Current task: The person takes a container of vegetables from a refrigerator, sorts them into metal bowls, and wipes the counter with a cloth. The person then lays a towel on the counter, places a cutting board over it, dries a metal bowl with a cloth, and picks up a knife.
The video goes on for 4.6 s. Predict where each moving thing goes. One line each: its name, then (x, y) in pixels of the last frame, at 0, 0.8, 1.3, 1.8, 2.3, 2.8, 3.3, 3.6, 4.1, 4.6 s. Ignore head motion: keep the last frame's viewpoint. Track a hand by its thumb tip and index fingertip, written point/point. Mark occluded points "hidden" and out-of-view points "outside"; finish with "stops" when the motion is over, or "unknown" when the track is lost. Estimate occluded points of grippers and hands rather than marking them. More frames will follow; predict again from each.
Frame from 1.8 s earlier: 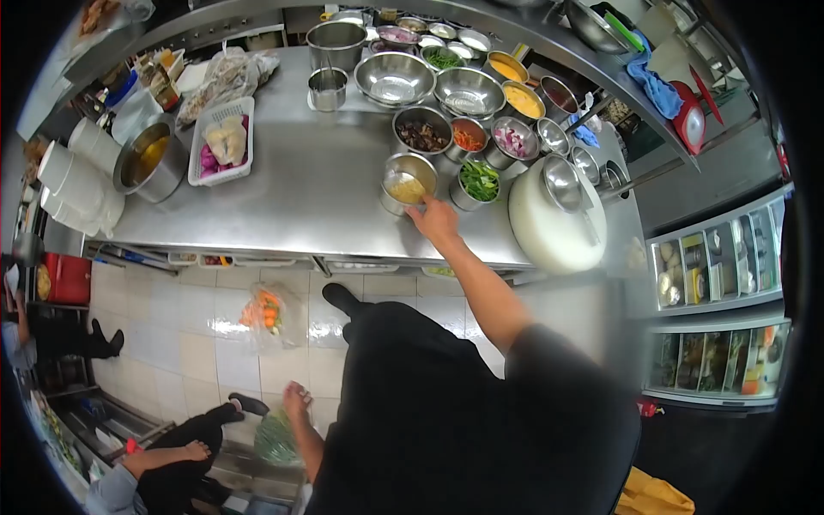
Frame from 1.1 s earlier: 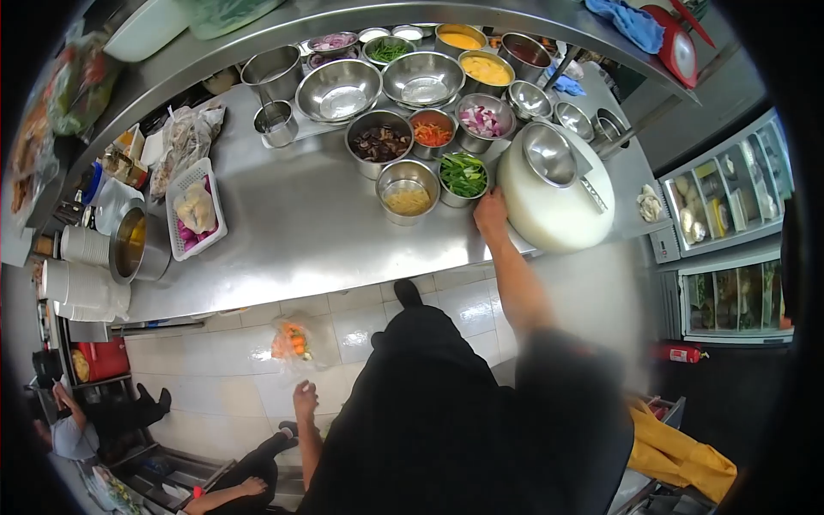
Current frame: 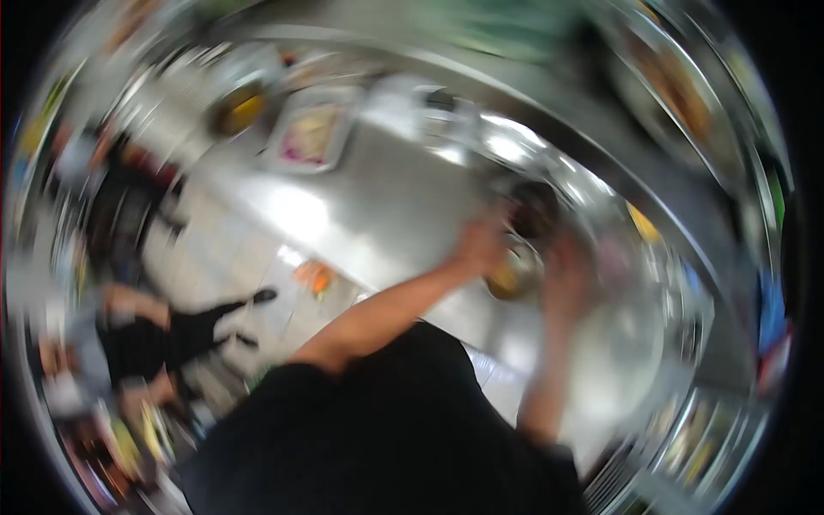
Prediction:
beige towel: (661, 422) (661, 422) (661, 418) (611, 487) (389, 380) (388, 245) (396, 254) (387, 261) (401, 237) (402, 222)
left hand: (502, 243)/(501, 210) (415, 279)/(406, 256) (502, 368)/(497, 345) (566, 486)/(597, 463) (336, 369)/(349, 361) (309, 266)/(328, 256) (353, 223)/(357, 212) (349, 208)/(350, 202) (385, 205)/(386, 184) (352, 256)/(357, 231)
right hand: (550, 255)/(561, 241) (639, 431)/(643, 429) (670, 424)/(671, 425) outside/(649, 482) (480, 386)/(482, 371) (466, 313)/(464, 299) (448, 255)/(448, 248) (456, 249)/(457, 243) (433, 226)/(452, 214) (406, 284)/(414, 265)

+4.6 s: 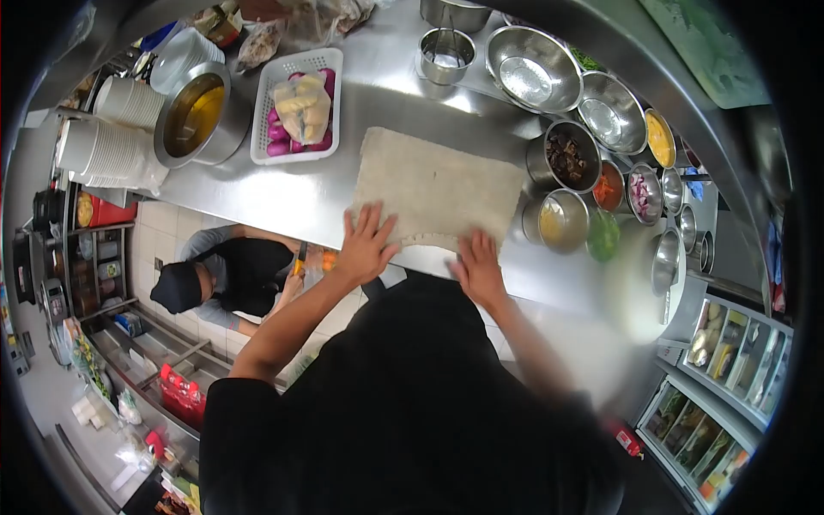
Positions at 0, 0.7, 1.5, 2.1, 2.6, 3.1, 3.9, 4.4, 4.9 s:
rectangular white cutting board: hidden hidden (144, 173) (144, 173) (144, 173) (144, 173) hidden hidden (142, 193)
left hand: (393, 244)/(390, 215) (361, 315)/(346, 291) (280, 436)/(277, 432) (187, 397)/(187, 395) (150, 351)/(153, 350) (107, 247)/(108, 241) (121, 173)/(126, 169) (149, 195)/(143, 191) (130, 199)/(134, 197)
right hand: (461, 258)/(465, 236) (426, 325)/(410, 311) (250, 400)/(244, 395) (154, 346)/(153, 342) (155, 297)/(157, 289) (143, 228)/(149, 222) (165, 185)/(174, 181) (156, 176)/(164, 169) (147, 166)/(154, 157)

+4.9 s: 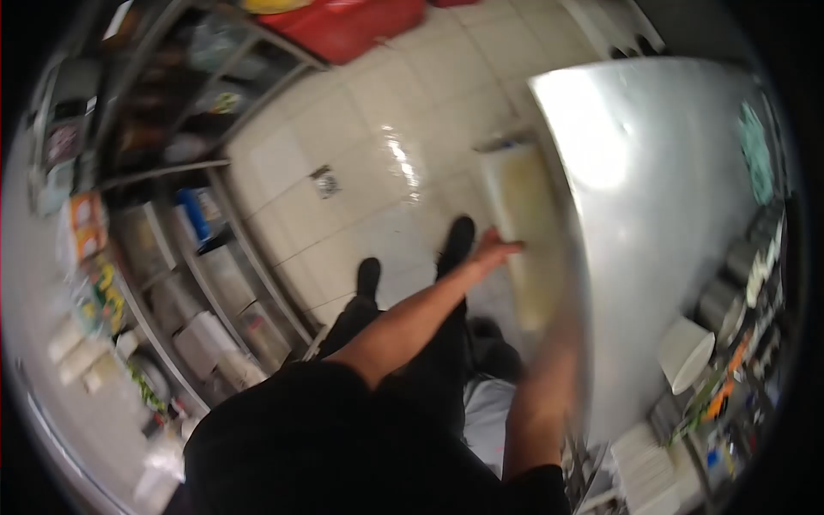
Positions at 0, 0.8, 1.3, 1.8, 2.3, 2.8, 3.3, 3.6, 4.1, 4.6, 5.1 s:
rectangular white cutting board: (528, 234) (407, 307) (367, 394) (372, 462) (425, 510) outside (556, 498) (586, 475) (597, 469) stops
left hand: (522, 242)/(518, 230) (342, 341)/(366, 321) (359, 432)/(370, 421) (385, 482)/(385, 474) outside outside outside (588, 505)/(587, 499) (597, 497)/(607, 493) (599, 498)/(609, 496) outside
right hand: (591, 244)/(607, 254) (537, 324)/(562, 337) (366, 455)/(370, 441) (359, 507)/(362, 499) outside outside outside outside/(579, 512) (589, 513)/(595, 512) (589, 511)/(595, 511) outside

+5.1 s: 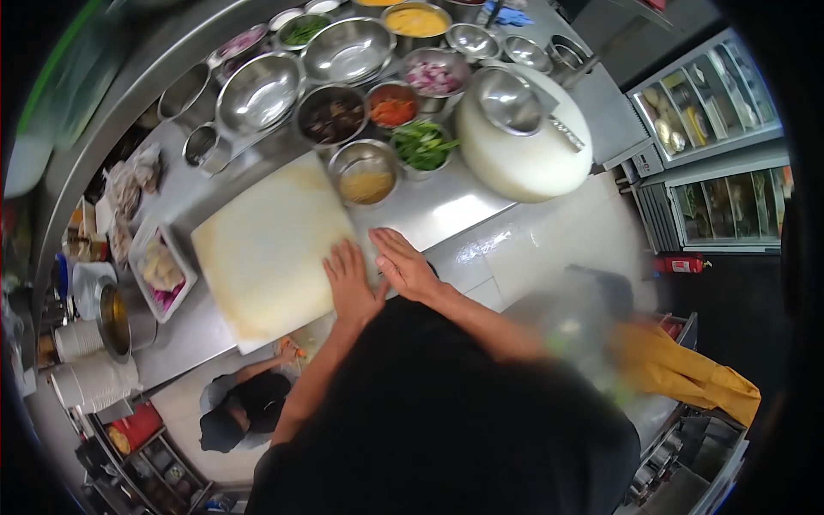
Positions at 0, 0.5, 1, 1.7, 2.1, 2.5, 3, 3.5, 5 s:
empty metal bowl: (510, 102) (504, 99) (500, 102) (460, 174) (414, 168) (383, 173) (337, 190) (294, 179) (262, 251)
light blue cloth: outside outside outside outside (420, 152) (366, 181) (347, 142) (332, 131) outside
left hand: (389, 275)/(361, 246) (465, 264)/(459, 246) (441, 281)/(430, 266) (432, 188)/(423, 176) (391, 186)/(377, 166) (343, 191)/(334, 170) (324, 240)/(295, 189) (301, 225)/(227, 190) (265, 274)/(257, 275)
right hand: (382, 254)/(377, 229) (524, 135)/(531, 122) (529, 135)/(527, 113) outside (428, 153)/(428, 128) (376, 208)/(365, 201) (339, 150)/(338, 132) (307, 152)/(310, 130) (515, 145)/(518, 117)

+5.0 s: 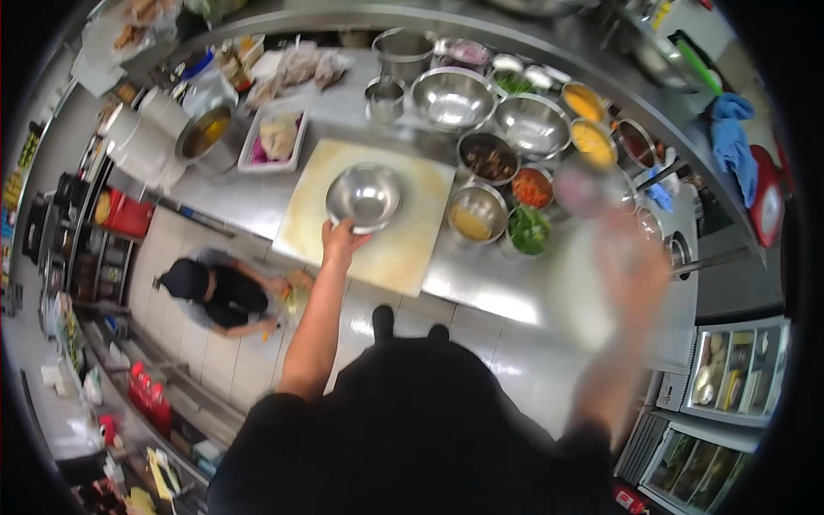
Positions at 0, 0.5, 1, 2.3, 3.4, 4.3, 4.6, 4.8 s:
light blue cloth: (734, 144) (734, 144) (734, 144) (734, 144) (734, 144) (615, 252) (675, 278) (769, 221)
steel cleaver: (631, 262) (631, 262) (631, 262) (631, 262) (604, 249) (575, 211) (513, 186) (489, 181)
left hand: (351, 213)/(342, 210) (330, 293)/(330, 299) (338, 356)/(337, 357) (542, 237)/(539, 228) (585, 248)/(579, 252) (597, 208)/(597, 211) (515, 169)/(517, 174) (486, 166)/(490, 172)
right hand: (603, 247)/(616, 230) (511, 393)/(509, 368) (502, 425)/(488, 415) (565, 402)/(564, 378) (605, 305)/(613, 299) (630, 263)/(643, 250) (694, 277)/(713, 269) unknown

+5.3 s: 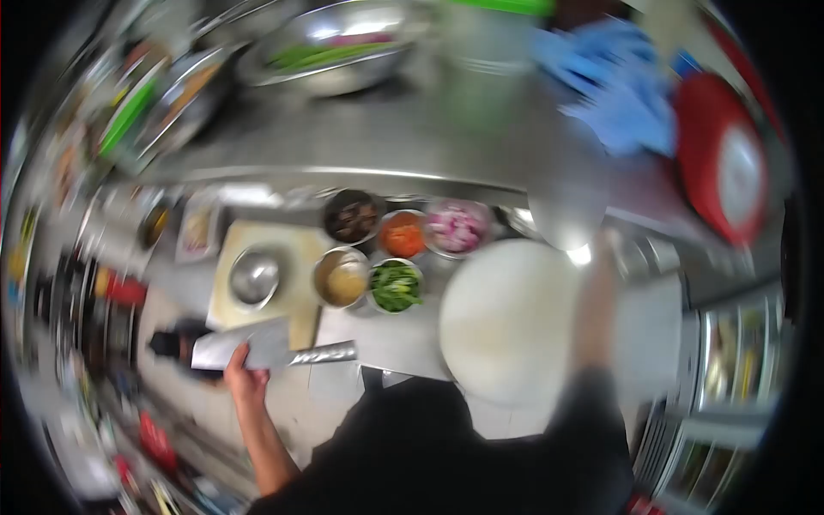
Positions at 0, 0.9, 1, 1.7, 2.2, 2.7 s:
steel cleaver: (261, 346) (271, 345) (266, 351) (179, 351) (199, 292) (190, 292)
blue rubber gloves: (599, 195) (587, 197) (594, 220) (334, 338) (343, 333) (343, 333)
left hand: (241, 339)/(251, 337) (276, 341)/(287, 343) (266, 342)/(280, 344) (215, 344)/(225, 350) (197, 230)/(182, 221) (195, 223)/(182, 214)
right hand: (587, 210)/(588, 209) (622, 199)/(618, 189) (641, 228)/(637, 213) (303, 370)/(321, 335) (251, 339)/(266, 348) (241, 340)/(251, 341)

